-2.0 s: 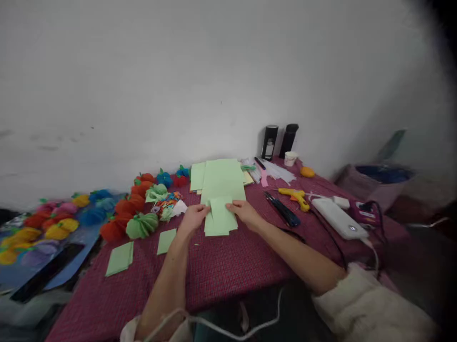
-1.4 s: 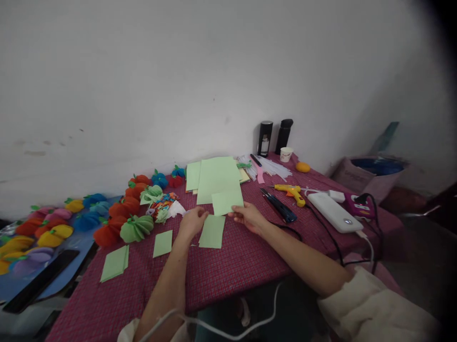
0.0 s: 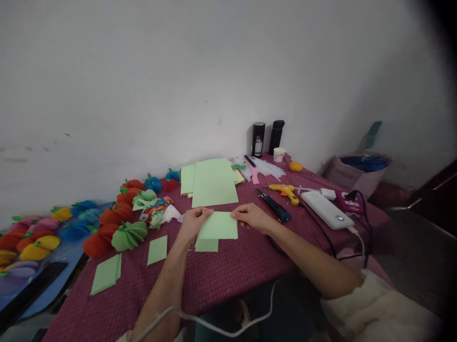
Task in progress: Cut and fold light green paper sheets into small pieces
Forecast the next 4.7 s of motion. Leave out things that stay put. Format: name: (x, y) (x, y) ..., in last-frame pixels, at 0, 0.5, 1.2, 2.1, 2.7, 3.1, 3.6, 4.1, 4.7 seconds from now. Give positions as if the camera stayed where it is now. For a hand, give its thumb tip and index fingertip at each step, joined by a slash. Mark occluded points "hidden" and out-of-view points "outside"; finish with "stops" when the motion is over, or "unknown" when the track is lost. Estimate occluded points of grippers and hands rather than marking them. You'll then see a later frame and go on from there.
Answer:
light green folded paper sheet: (219, 225) (227, 216) (231, 209) (226, 222) (230, 226) (236, 229) (233, 234) (236, 244) (233, 248)
left hand: (211, 210)/(211, 215) (213, 210)/(214, 218) (214, 211)/(217, 214) (215, 213)/(216, 202) (215, 214)/(219, 211) (218, 220)/(221, 221) (224, 220)/(228, 222) (228, 228)/(229, 234) (226, 231)/(222, 237)
right hand: (232, 214)/(232, 219) (243, 215)/(242, 218) (242, 214)/(246, 223) (240, 223)/(244, 231) (242, 215)/(243, 223) (244, 213)/(242, 218) (243, 217)/(242, 226) (235, 228)/(233, 228) (243, 233)/(245, 241)

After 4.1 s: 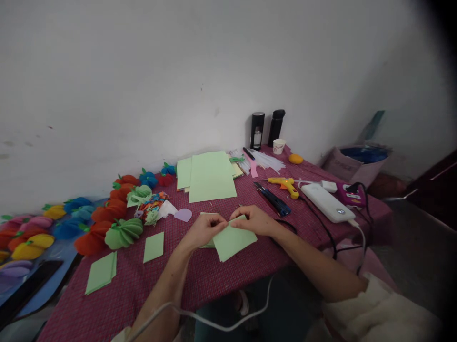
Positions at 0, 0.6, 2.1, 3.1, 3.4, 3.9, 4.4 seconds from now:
light green folded paper sheet: (207, 236) (207, 236) (207, 217) (185, 224) (190, 222) stops
left hand: (226, 224)/(226, 231) (223, 227)/(220, 233) (209, 227)/(209, 214) (213, 213)/(215, 207) (213, 215)/(219, 209) (220, 223)/(225, 214) (212, 217)/(219, 209)
right hand: (233, 224)/(231, 224) (242, 229)/(243, 237) (241, 238)/(236, 238) (259, 231)/(254, 221) (275, 209)/(271, 202) (271, 206)/(271, 198) (275, 202)/(273, 195)

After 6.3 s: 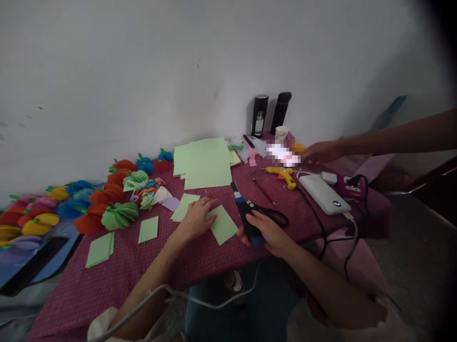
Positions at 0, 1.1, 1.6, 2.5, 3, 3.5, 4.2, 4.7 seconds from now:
light green folded paper sheet: (222, 224) (223, 225) (223, 224) (222, 223) (223, 236) stops
black and blue knife: (247, 215) (262, 269) (253, 266) (249, 256) (258, 273) (259, 270) (259, 266) (255, 264)
left hand: (215, 217)/(220, 203) (216, 249)/(224, 231) (213, 243)/(223, 232) (225, 244)/(226, 233) (220, 259)/(223, 257) (230, 245)/(234, 228) (229, 245)/(230, 225) (229, 244)/(230, 225)
right hand: (247, 216)/(244, 220) (275, 284)/(256, 255) (267, 283)/(248, 257) (259, 271)/(249, 247) (267, 290)/(253, 261) (265, 296)/(258, 264) (266, 281)/(266, 290) (263, 278)/(260, 278)

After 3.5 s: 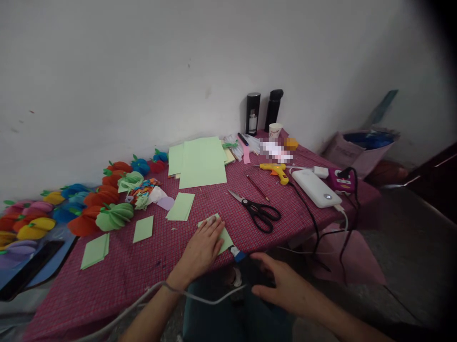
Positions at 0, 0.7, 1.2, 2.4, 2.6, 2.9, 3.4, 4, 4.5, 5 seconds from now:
light green folded paper sheet: (219, 235) (220, 235) (219, 235) (215, 226) stops
black and blue knife: (248, 263) (250, 262) (247, 259) (235, 231) (234, 230) (237, 231) (235, 230) (236, 226) stops
left hand: (223, 241)/(227, 224) (223, 241)/(224, 222) (222, 241)/(223, 222) (218, 231)/(213, 212) unknown
right hand: (257, 289)/(251, 258) (258, 274)/(258, 283) (255, 271)/(253, 272) (243, 239)/(235, 225) (244, 238)/(236, 225) (247, 238)/(239, 225) (245, 237)/(236, 224) (247, 233)/(238, 221) (241, 231)/(232, 219) (243, 231)/(234, 218)

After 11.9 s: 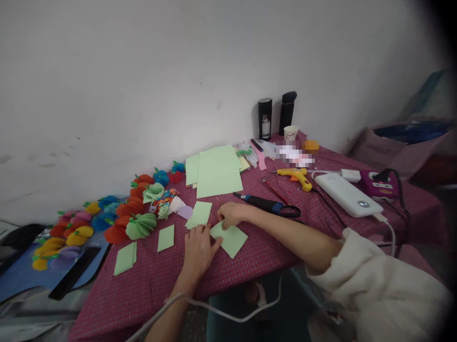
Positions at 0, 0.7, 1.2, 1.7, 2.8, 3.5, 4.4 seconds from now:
light green folded paper sheet: (230, 238) (219, 236) (203, 253) (213, 245) (214, 224) (222, 226) (218, 222)
left hand: (218, 238)/(212, 225) (209, 235)/(190, 220) (194, 252)/(179, 237) (205, 244)/(203, 239) (207, 224)/(203, 227) (213, 222)/(216, 220) (204, 216)/(212, 218)
right hand: (225, 230)/(223, 224) (214, 222)/(212, 211) (202, 239)/(200, 226) (214, 231)/(211, 220) (225, 215)/(226, 214) (227, 215)/(222, 215) (225, 210)/(227, 217)

